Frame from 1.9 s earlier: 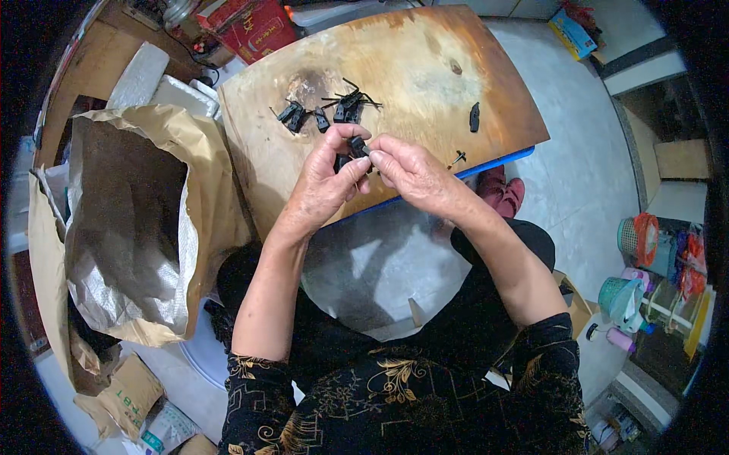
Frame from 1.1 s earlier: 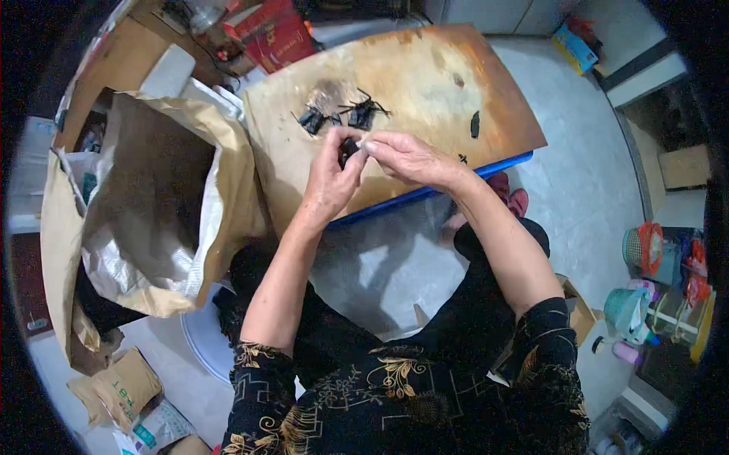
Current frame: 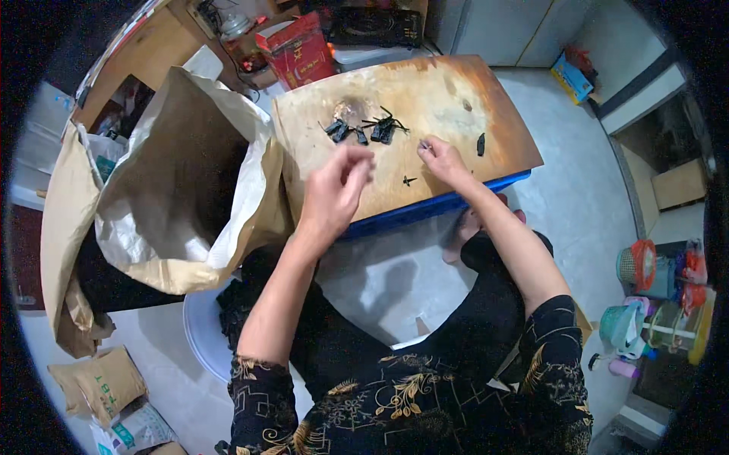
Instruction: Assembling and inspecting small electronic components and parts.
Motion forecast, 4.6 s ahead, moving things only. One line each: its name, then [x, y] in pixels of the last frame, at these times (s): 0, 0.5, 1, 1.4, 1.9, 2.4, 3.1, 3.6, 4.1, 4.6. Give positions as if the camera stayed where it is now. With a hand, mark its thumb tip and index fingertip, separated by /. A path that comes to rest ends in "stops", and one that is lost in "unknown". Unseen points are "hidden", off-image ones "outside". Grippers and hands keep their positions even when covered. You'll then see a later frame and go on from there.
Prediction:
small metal trimming blade: [425, 144] [416, 120] [406, 91] [409, 131] [405, 136] [400, 149] [396, 135] [412, 127] [417, 134] [392, 143]
black plastic component pair on sprue: [387, 124] [385, 125] [393, 108] [397, 151] [390, 139] [392, 145] [370, 127] [386, 142] [403, 148] [385, 136]
left hand: [364, 164]/[367, 159] [334, 108]/[337, 106] [383, 146]/[364, 104] [407, 171]/[406, 137] [401, 151]/[401, 137] [403, 158]/[398, 147] [382, 135]/[377, 121] [386, 137]/[394, 124] [405, 156]/[411, 138] [387, 149]/[388, 128]
right hand: [419, 151]/[421, 148] [392, 131]/[395, 126] [400, 93]/[405, 104] [403, 135]/[399, 143] [410, 134]/[402, 142] [403, 153]/[404, 162] [396, 136]/[390, 138] [402, 136]/[396, 137] [406, 146]/[398, 145] [399, 139]/[386, 137]

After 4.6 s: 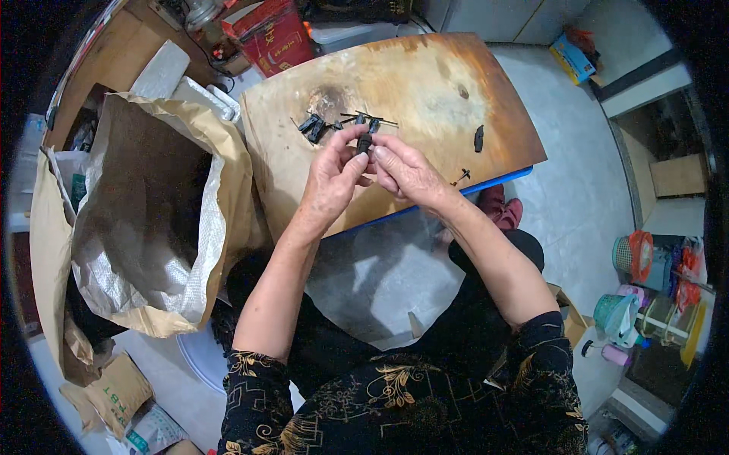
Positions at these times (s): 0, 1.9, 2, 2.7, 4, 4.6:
small metal trimming blade: [372, 148] [399, 123] [395, 125] [401, 144] [381, 147] [398, 133]
black plastic component pair on sprue: [374, 124] [380, 116] [378, 116] [380, 157] [371, 149] [347, 162]
left hand: [366, 157]/[367, 129] [322, 129]/[320, 112] [328, 133]/[323, 111] [379, 164]/[376, 123] [379, 159]/[373, 138] [351, 138]/[356, 117]
right hand: [380, 145]/[365, 140] [402, 124]/[413, 132] [400, 127]/[411, 136] [392, 150]/[400, 165] [382, 149]/[379, 152] [386, 141]/[379, 142]

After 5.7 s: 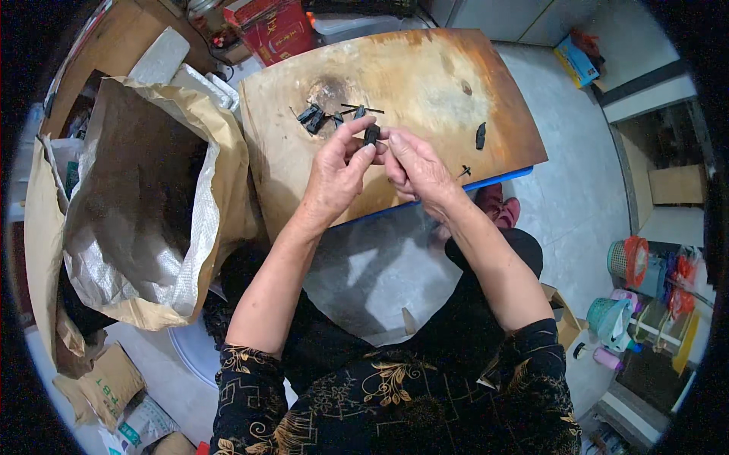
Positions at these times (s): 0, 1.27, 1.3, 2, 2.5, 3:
small metal trimming blade: [383, 142] [382, 181] [385, 177] [383, 106] [390, 143] [389, 149]
black plastic component pair on sprue: [371, 135] [281, 235] [281, 235] hidden hidden hidden
black plastic component with stem: [360, 113] [360, 113] [360, 113] [364, 118] [373, 146] [372, 153]
left hand: [374, 150]/[373, 126] [284, 243]/[283, 219] [269, 266]/[267, 243] [304, 273]/[301, 250] [370, 160]/[361, 110] [369, 166]/[379, 130]
right hand: [394, 136]/[376, 142] [374, 189]/[361, 178] [384, 189]/[371, 174] [384, 114]/[391, 110] [381, 154]/[397, 162] [384, 158]/[393, 171]

